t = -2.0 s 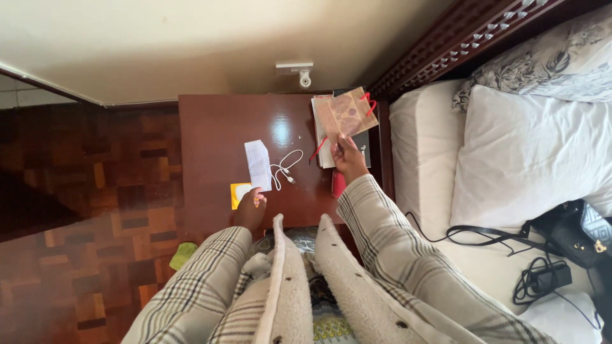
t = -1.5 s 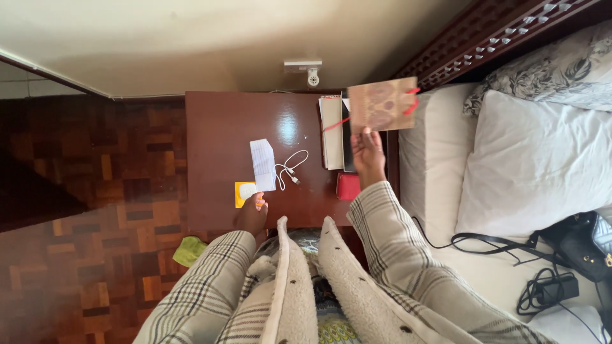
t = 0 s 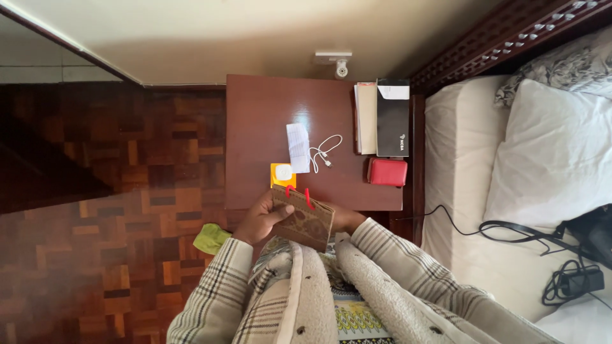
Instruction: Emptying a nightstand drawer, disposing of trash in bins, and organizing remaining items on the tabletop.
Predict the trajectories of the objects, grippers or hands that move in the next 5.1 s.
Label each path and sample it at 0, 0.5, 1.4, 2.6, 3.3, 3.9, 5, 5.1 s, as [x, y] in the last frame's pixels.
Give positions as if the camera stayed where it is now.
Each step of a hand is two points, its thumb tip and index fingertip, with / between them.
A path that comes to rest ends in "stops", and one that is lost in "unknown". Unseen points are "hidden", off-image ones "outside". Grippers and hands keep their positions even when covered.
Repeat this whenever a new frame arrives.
brown paper gift bag with red handles: [303, 219] [282, 219] [256, 216] [279, 197] [267, 196] [254, 194] [252, 197] [260, 192]
folded white paper receipt: [298, 147] [298, 147] [298, 147] [298, 147] [298, 147] [284, 158] [239, 209] [245, 204]
white USB cable: [324, 153] [324, 153] [324, 152] [424, 104] [386, 130] stops
small white rounded object: [283, 172] [283, 172] [283, 172] [283, 172] [283, 172] hidden [295, 168] [297, 168]
left hand: [289, 209]/[293, 198] [273, 210]/[277, 202] [250, 216]/[247, 204] [272, 191]/[273, 190] [259, 188]/[253, 183] [237, 197]/[236, 190] [237, 201]/[236, 196] [245, 196]/[245, 192]
right hand: [306, 213]/[296, 206] [282, 185]/[275, 183] [318, 161]/[322, 145] [437, 99]/[435, 86] [320, 147]/[332, 141] [297, 164]/[297, 158] [284, 191]/[286, 163] [284, 190]/[289, 161]

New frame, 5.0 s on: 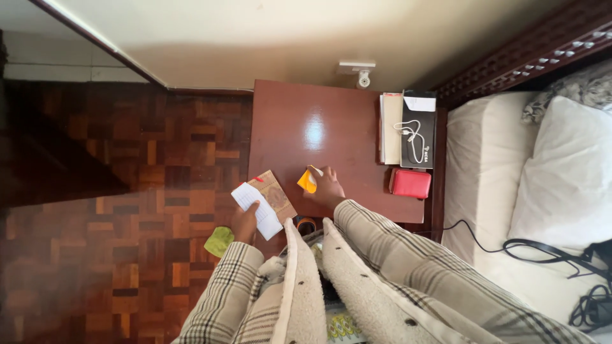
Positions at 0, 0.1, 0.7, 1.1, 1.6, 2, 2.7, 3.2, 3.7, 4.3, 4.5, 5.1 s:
brown paper gift bag with red handles: [272, 199] [279, 194] [340, 173] [344, 184] [354, 216] [336, 196] [308, 186] [342, 180] [359, 205] [315, 259] [305, 281] [291, 312]
folded white paper receipt: [257, 210] [263, 206] [314, 185] [322, 206] [328, 223] [314, 199] [288, 192] [324, 181] [340, 224] [298, 275] [289, 298] [276, 330]
yellow-orange sticky note pad: [308, 181] [309, 179] [324, 180] [330, 191] [348, 216] [400, 167] [403, 110] [405, 111] [405, 111] [405, 111] [405, 111] hidden
small white rounded object: [316, 172] [319, 172] [336, 183] [348, 192] [370, 227] [407, 187] [418, 118] [365, 163] [346, 214] [295, 259] [286, 279] [274, 314]
left hand: [257, 202]/[255, 197] [264, 197]/[264, 193] [320, 181]/[324, 173] [321, 182]/[327, 176] [327, 199]/[333, 196] [306, 179]/[313, 179] [281, 172]/[285, 174] [318, 162]/[321, 167] [338, 207]/[338, 204] [290, 255]/[292, 251] [281, 277]/[285, 274] [267, 311]/[271, 303]
right hand: [305, 194]/[308, 165] [306, 192]/[312, 164] [317, 199]/[331, 169] [335, 199]/[353, 182] [367, 221]/[365, 218] [411, 175]/[409, 178] [415, 108]/[417, 109] [370, 164]/[372, 150] [348, 222]/[358, 209] [343, 279]/[344, 270] [332, 295]/[332, 287] [318, 296]/[320, 290]

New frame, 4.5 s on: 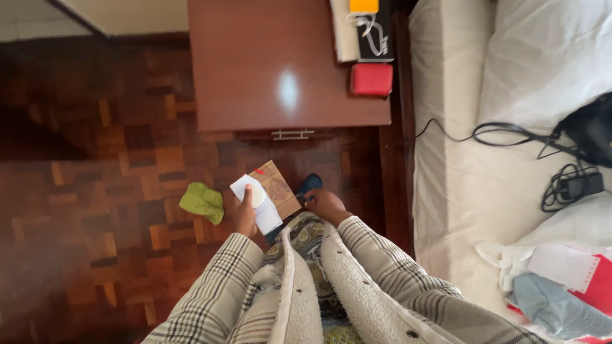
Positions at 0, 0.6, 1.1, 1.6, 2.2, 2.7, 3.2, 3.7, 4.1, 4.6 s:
brown paper gift bag with red handles: [274, 190] [268, 229] [287, 210] [284, 216] [291, 206] [298, 191] [303, 171] [287, 150] [284, 140] [283, 138]
folded white paper receipt: [258, 205] [252, 247] [274, 222] [270, 224] [276, 211] [285, 191] [290, 179] [275, 142] [271, 136] [271, 136]
small white rounded object: [256, 194] [249, 237] [274, 216] [271, 221] [278, 208] [287, 186] [291, 176] [278, 134] hidden hidden
wooden drawer with metal handle: [291, 139] [291, 139] [291, 139] [289, 135] [293, 170] [293, 181] [291, 133] stops
left hand: [247, 186]/[253, 186] [241, 229]/[245, 225] [266, 209]/[266, 206] [266, 214]/[265, 210] [274, 201]/[274, 199] [285, 181]/[283, 181] [292, 170]/[288, 170] [279, 153]/[268, 141] [288, 185]/[282, 173] [268, 194]/[263, 187]
right hand: [306, 205]/[307, 198] [296, 216]/[298, 212] [304, 187]/[302, 169] [292, 152]/[292, 131] [296, 197]/[294, 180] [291, 202]/[289, 197] [296, 176]/[300, 166] [279, 133]/[281, 128] [280, 129]/[293, 119] [296, 204]/[300, 198]

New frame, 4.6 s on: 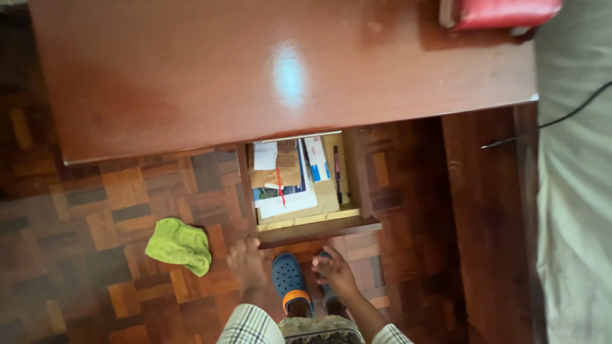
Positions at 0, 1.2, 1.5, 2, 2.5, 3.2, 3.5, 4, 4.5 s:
left hand: [270, 252]/[261, 240] [253, 265]/[254, 251] [291, 288]/[291, 269] outside outside unknown
right hand: [318, 264]/[322, 249] [305, 178]/[305, 166] [312, 296]/[299, 265] outside outside unknown

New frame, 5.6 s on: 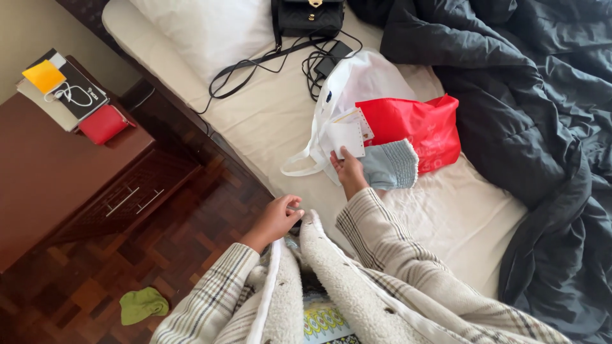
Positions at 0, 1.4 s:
small stack of white paper cards: [345, 136] [113, 186]
left hand: [302, 212]/[298, 201] [105, 197]/[113, 194]
right hand: [343, 147]/[343, 148] [120, 173]/[153, 152]

